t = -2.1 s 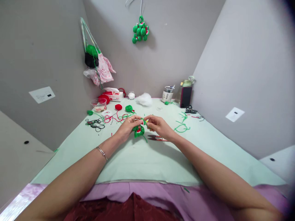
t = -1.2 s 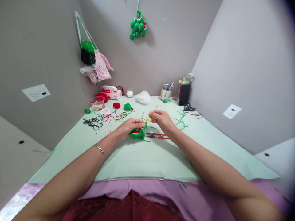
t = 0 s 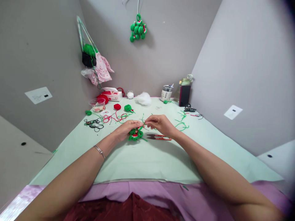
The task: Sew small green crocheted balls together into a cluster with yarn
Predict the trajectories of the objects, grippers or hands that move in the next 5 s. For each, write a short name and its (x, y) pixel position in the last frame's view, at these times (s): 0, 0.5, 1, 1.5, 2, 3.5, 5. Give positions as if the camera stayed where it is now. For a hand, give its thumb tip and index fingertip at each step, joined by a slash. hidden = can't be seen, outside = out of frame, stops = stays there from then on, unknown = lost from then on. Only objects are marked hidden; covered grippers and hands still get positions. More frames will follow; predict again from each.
cluster of green crocheted balls with red and white trim: (136, 133) (134, 131) (135, 131) (138, 135) (139, 140) (131, 134) (131, 134)
red thread snips: (159, 138) (160, 137) (158, 126) (152, 127) (150, 128) (149, 142) (151, 141)
left hand: (144, 124)/(143, 128) (142, 122)/(140, 123) (141, 120)/(138, 120) (144, 122)/(141, 124) (145, 123)/(142, 126) (139, 106)/(143, 103) (128, 105)/(126, 105)
right hand: (146, 124)/(145, 124) (152, 135)/(153, 131) (153, 121)/(150, 126) (147, 125)/(147, 133) (145, 126)/(146, 134) (149, 128)/(145, 129) (149, 125)/(147, 125)

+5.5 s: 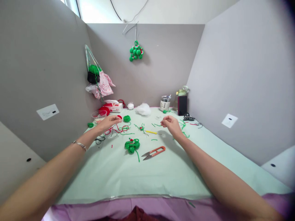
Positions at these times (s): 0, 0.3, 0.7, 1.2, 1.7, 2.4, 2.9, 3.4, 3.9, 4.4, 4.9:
cluster of green crocheted balls with red and white trim: (132, 145) (134, 146) (136, 147) (139, 151) (144, 155) (139, 148) stops
small green crocheted ball with yarn tail: (90, 125) (90, 125) (90, 125) (90, 125) (100, 127) (116, 131) (136, 140) (143, 140) hidden hidden hidden
left hand: (123, 120)/(122, 121) (135, 146)/(137, 141) (139, 140)/(138, 139) (141, 148)/(142, 144) (101, 129)/(102, 127) (113, 112)/(111, 112) (142, 130)/(141, 131) (143, 129)/(145, 132) (145, 134)/(149, 133) (142, 135)/(147, 127) (141, 135)/(148, 128)
right hand: (163, 121)/(164, 120) (154, 130)/(149, 124) (142, 140)/(142, 143) (143, 135)/(147, 142) (143, 138)/(145, 143) (146, 130)/(147, 132) (144, 135)/(145, 139) (143, 134)/(143, 137) (148, 128)/(150, 129) (145, 131)/(143, 133) (145, 132)/(143, 135)

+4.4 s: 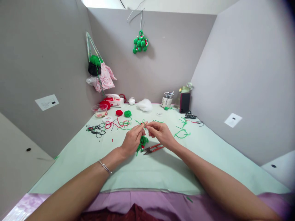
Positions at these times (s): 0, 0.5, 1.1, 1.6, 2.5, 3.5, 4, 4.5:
small green crocheted ball with yarn tail: hidden hidden hidden hidden hidden (141, 136) (142, 138) (158, 133)
thin metal sewing needle: hidden hidden hidden hidden hidden (145, 127) (147, 126) (158, 117)
left hand: (143, 130)/(148, 123) (142, 131)/(149, 124) (141, 131)/(147, 125) (142, 132)/(146, 126) (141, 132)/(147, 126) (141, 129)/(140, 130) (140, 126)/(137, 126) (145, 142)/(144, 137)
right hand: (147, 127)/(144, 129) (146, 128)/(144, 131) (145, 128)/(145, 132) (145, 128)/(146, 132) (145, 128)/(146, 132) (147, 129)/(146, 132) (147, 125)/(149, 127) (158, 115)/(161, 117)

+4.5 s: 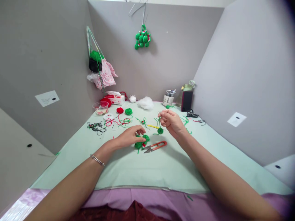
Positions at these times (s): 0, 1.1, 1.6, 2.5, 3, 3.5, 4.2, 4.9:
cluster of green crocheted balls with red and white trim: (142, 142) (143, 130) (144, 129) (145, 135) (149, 137) (148, 138) (145, 137) (143, 134)
small green crocheted ball with yarn tail: (160, 131) (155, 145) (159, 139) (160, 138) (159, 140) (159, 142) (159, 138) (151, 139)
thin metal sewing needle: (159, 115) hidden hidden hidden hidden hidden (151, 123) (148, 127)
left hand: (146, 140)/(145, 135) (145, 126)/(143, 123) (145, 127)/(143, 121) (150, 132)/(151, 133) (151, 133)/(152, 133) (152, 135)/(150, 135) (149, 131)/(151, 135) (146, 128)/(150, 131)
right hand: (160, 113)/(163, 115) (146, 130)/(150, 132) (152, 124)/(155, 125) (153, 122)/(155, 123) (152, 122)/(155, 124) (151, 124)/(154, 125) (152, 123)/(153, 124) (148, 126)/(150, 128)

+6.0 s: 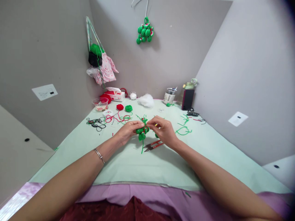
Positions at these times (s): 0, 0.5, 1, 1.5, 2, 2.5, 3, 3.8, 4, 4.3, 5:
cluster of green crocheted balls with red and white trim: (142, 131) (142, 130) (139, 137) (139, 137) (139, 139) (140, 136) (141, 129) (140, 124) (140, 127) (141, 130) (140, 131)
small green crocheted ball with yarn tail: (157, 135) (150, 137) (149, 136) (147, 138) (150, 139) (149, 136) (150, 134) (145, 132) (141, 135) (147, 135) hidden
thin metal sewing needle: (146, 125) hidden hidden hidden (149, 120) (154, 112) (159, 109) (152, 114) (152, 114) (152, 114) (146, 125)
left hand: (146, 125)/(146, 128) (146, 124)/(144, 127) (148, 134)/(148, 136) (148, 134)/(144, 137) (148, 134)/(146, 135) (146, 133)/(149, 131) (145, 128)/(146, 126) (143, 122)/(143, 121) (143, 122)/(143, 121) (142, 118)/(140, 125) (142, 118)/(144, 122)
right hand: (148, 124)/(147, 126) (147, 123)/(148, 126) (147, 129)/(139, 129) (147, 130)/(146, 133) (152, 120)/(152, 121) (156, 117)/(156, 113) (158, 114)/(158, 112) (153, 118)/(152, 118) (153, 118)/(152, 119) (153, 118)/(152, 118) (147, 128)/(146, 130)

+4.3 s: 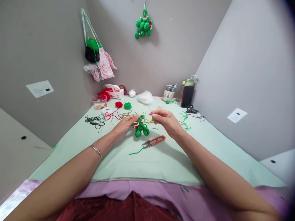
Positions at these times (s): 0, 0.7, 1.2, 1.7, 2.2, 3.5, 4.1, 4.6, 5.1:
cluster of green crocheted balls with red and white trim: (140, 127) (139, 128) (136, 128) (139, 126) (142, 128) (138, 137) (137, 135) (137, 128) (137, 128)
thin metal sewing needle: (151, 111) (145, 123) (143, 123) (145, 121) hidden (151, 114) (159, 110) (145, 119) (144, 122)
left hand: (140, 115)/(139, 122) (141, 115)/(143, 119) (140, 115)/(146, 117) (141, 117)/(145, 114) (144, 121)/(147, 117) (149, 127)/(147, 128) (145, 124)/(145, 127) (141, 117)/(144, 119) (141, 118)/(144, 119)
right hand: (152, 115)/(150, 115) (146, 125)/(145, 127) (145, 124)/(145, 126) (146, 122)/(146, 123) (147, 122)/(147, 122) (151, 114)/(153, 117) (163, 106)/(162, 107) (148, 119)/(148, 121) (146, 123)/(146, 125)

